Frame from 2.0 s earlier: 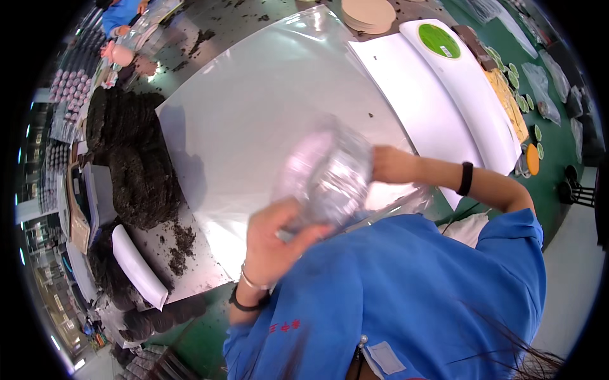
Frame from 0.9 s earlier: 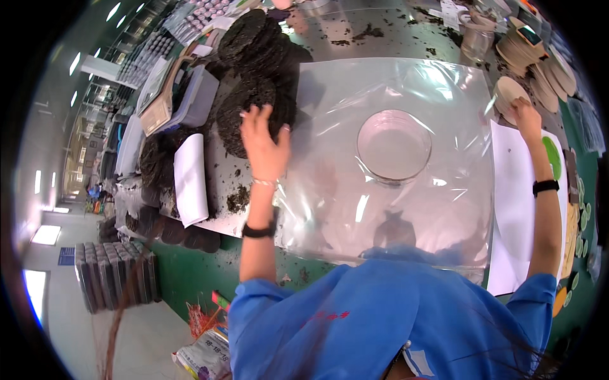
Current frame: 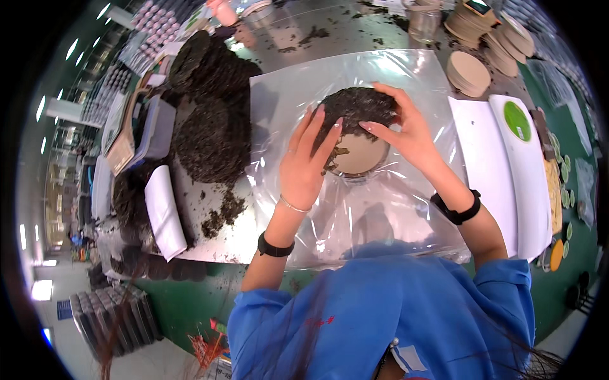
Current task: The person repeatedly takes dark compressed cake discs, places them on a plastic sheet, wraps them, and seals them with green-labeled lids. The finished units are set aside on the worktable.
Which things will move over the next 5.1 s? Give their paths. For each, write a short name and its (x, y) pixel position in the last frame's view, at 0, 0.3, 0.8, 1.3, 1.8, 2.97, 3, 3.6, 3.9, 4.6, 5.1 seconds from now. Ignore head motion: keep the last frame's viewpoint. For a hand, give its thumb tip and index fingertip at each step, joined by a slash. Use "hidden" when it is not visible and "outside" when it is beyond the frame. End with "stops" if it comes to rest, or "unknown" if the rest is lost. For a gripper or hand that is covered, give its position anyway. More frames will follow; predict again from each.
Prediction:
clear plastic wrapping sheet: (357, 166) (357, 166) (357, 166) (357, 166) (357, 166) (357, 166) (357, 166) (357, 166) (357, 166) (371, 169) (374, 144)
dark compressed cake disc: (354, 114) (367, 102) (358, 141) (357, 141) (365, 154) hidden hidden hidden hidden hidden hidden
dark compressed cake disc: (209, 141) (209, 141) (209, 141) (209, 141) (205, 134) (367, 147) (370, 149) (373, 148) (371, 147) (384, 152) (374, 152)
left hand: (313, 151)/(339, 122) (316, 146)/(328, 117) (338, 148)/(326, 131) (353, 161)/(347, 136) (214, 143)/(202, 127) (328, 156)/(336, 152) (329, 157)/(337, 152) (384, 182)/(395, 133) (381, 180)/(393, 142) (369, 153)/(383, 130) (360, 212)/(341, 180)
right hand: (371, 122)/(373, 92) (392, 106)/(392, 90) (397, 150)/(384, 145) (379, 154)/(365, 134) (394, 166)/(382, 143) (380, 160)/(377, 142) (379, 163)/(377, 149) (412, 177)/(400, 164) (400, 175)/(403, 173) (400, 236)/(404, 199) (363, 171)/(377, 179)

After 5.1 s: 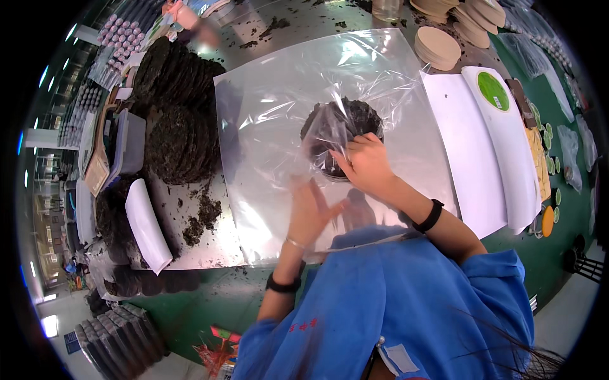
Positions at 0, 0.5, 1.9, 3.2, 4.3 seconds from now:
clear plastic wrapping sheet: (343, 128) (352, 119) (345, 144) stops
dark compressed cake disc: (342, 136) (345, 143) stops
round green label: (493, 91) (493, 91) (493, 91) (375, 103) (344, 142)
left hand: (336, 199)/(313, 169) (360, 142)/(352, 119) (345, 134)/(348, 120) (347, 139)/(343, 125) (315, 134)/(309, 125)
right hand: (334, 157)/(350, 163) (360, 162)/(363, 146) (345, 145)/(347, 136) (394, 147)/(369, 129) (341, 146)/(353, 109)

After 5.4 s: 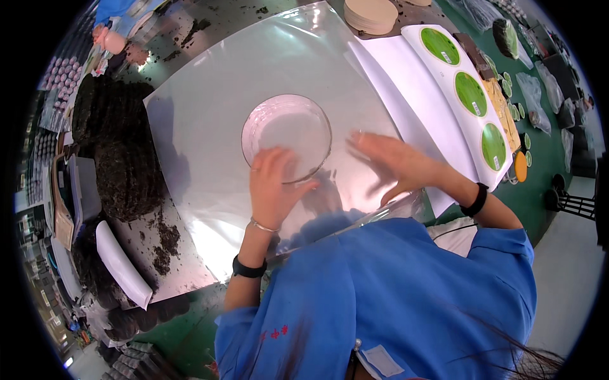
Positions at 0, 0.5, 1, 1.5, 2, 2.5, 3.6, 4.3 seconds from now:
clear round ring mold: (286, 139) (338, 197) (286, 160) (342, 181) (261, 148) (261, 148) (327, 189) (249, 140)
clear plastic wrapping sheet: (381, 190) (401, 188) (271, 163) (306, 147) (326, 154) (322, 158) (344, 133) (271, 145)
left hand: (304, 174)/(295, 155) (330, 256)/(312, 250) (318, 207)/(317, 197) (326, 239)/(309, 234) (294, 179)/(284, 180) (294, 180)/(286, 181) (337, 238)/(321, 226) (287, 193)/(244, 164)
right hand: (378, 192)/(358, 136) (361, 174)/(346, 165) (339, 161)/(336, 159) (392, 199)/(383, 181) (383, 183)/(392, 177) (383, 185)/(393, 176) (287, 71)/(282, 64) (353, 95)/(348, 94)

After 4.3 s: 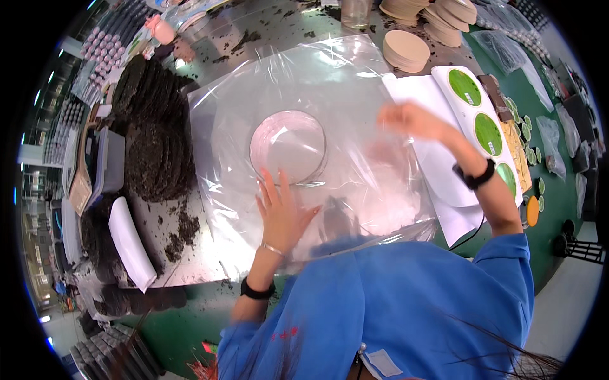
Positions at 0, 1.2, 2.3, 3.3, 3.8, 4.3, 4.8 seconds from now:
clear plastic wrapping sheet: (309, 157) (287, 166) (287, 166) (287, 166) (287, 166) (287, 166) (319, 168)
tan cardboard disc: (407, 47) (285, 147) hidden hidden hidden hidden hidden
dark compressed cake disc: (155, 161) (140, 142) (289, 147) hidden hidden hidden hidden
dark compressed cake disc: hidden hidden (160, 159) (279, 131) (310, 147) stops
dark compressed cake disc: hidden hidden hidden (196, 139) (209, 152) stops
left hand: (312, 205)/(278, 170) (145, 162)/(134, 146) (295, 170)/(291, 141) (226, 140)/(243, 125) (331, 178)/(333, 125) (318, 178)/(331, 136) (309, 171)/(330, 136)
right hand: (385, 126)/(381, 124) (317, 157)/(306, 147) (316, 158)/(308, 138) (350, 142)/(340, 104) (353, 162)/(334, 143) (333, 181)/(343, 167) (374, 254)/(357, 232)

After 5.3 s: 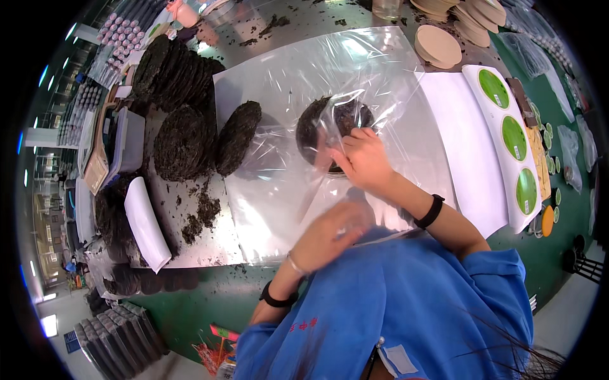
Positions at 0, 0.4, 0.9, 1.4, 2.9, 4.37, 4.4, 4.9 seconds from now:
clear plastic wrapping sheet: (338, 138) (349, 119) (346, 121) (351, 144) stops
dark compressed cake disc: (335, 133) (345, 138) (342, 144) (346, 143) stops
round green label: (526, 191) (526, 191) (526, 191) (526, 191) (525, 189) (342, 140) (343, 140) (348, 143)
left hand: (358, 235)/(361, 201) (349, 136)/(332, 116) (344, 170)/(355, 133) (337, 141)/(349, 137) (336, 141)/(338, 126) (311, 140)/(299, 130) (311, 139)/(298, 129) (301, 137)/(314, 129)
right hand: (330, 159)/(346, 157) (351, 157)/(357, 158) (345, 150)/(344, 127) (345, 150)/(354, 129) (509, 202)/(513, 199) (317, 163)/(313, 130) (317, 163)/(313, 130) (360, 129)/(372, 102)

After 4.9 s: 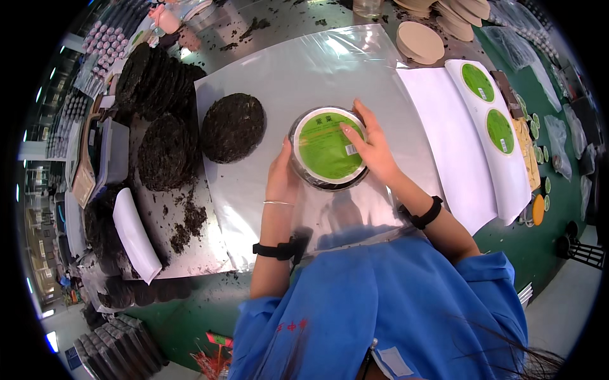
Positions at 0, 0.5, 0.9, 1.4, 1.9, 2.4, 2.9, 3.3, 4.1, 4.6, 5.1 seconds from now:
clear round ring mold: (329, 152) (329, 152) (333, 146) (351, 173) (306, 142) stops
clear plastic wrapping sheet: (329, 147) (470, 49) (538, 83) hidden hidden hidden hidden hidden hidden hidden hidden
clear plastic wrapping sheet: hidden (364, 155) (363, 160) (370, 137) (323, 143) (313, 153) stops
tan cardboard disc: (421, 41) (421, 41) (421, 41) (421, 41) (421, 41) (416, 38) (300, 122) hidden hidden hidden hidden
dark compressed cake disc: (329, 148) (467, 49) (536, 83) hidden hidden hidden hidden hidden hidden hidden hidden
dark compressed cake disc: (233, 127) (233, 127) (233, 127) (233, 127) (233, 127) (224, 108) (204, 86) (305, 133) (311, 136) stops
round green label: (329, 145) (481, 54) (541, 83) hidden hidden hidden hidden hidden hidden hidden hidden
left hand: (283, 141)/(296, 132) (292, 153)/(272, 140) (348, 194)/(337, 187) (364, 219)/(368, 200) (325, 208)/(294, 177) (225, 139)/(219, 117) (204, 116)/(199, 106) (281, 156)/(275, 146) (313, 155)/(309, 133) (159, 162)/(153, 151) (192, 163)/(173, 145)
right hand: (342, 130)/(353, 102) (466, 72)/(445, 59) (396, 217)/(380, 205) (353, 83)/(328, 75) (399, 171)/(387, 168) (423, 59)/(422, 47) (340, 142)/(336, 139) (338, 147)/(332, 127) (339, 150)/(329, 131) (335, 150)/(329, 136) (350, 132)/(345, 123)

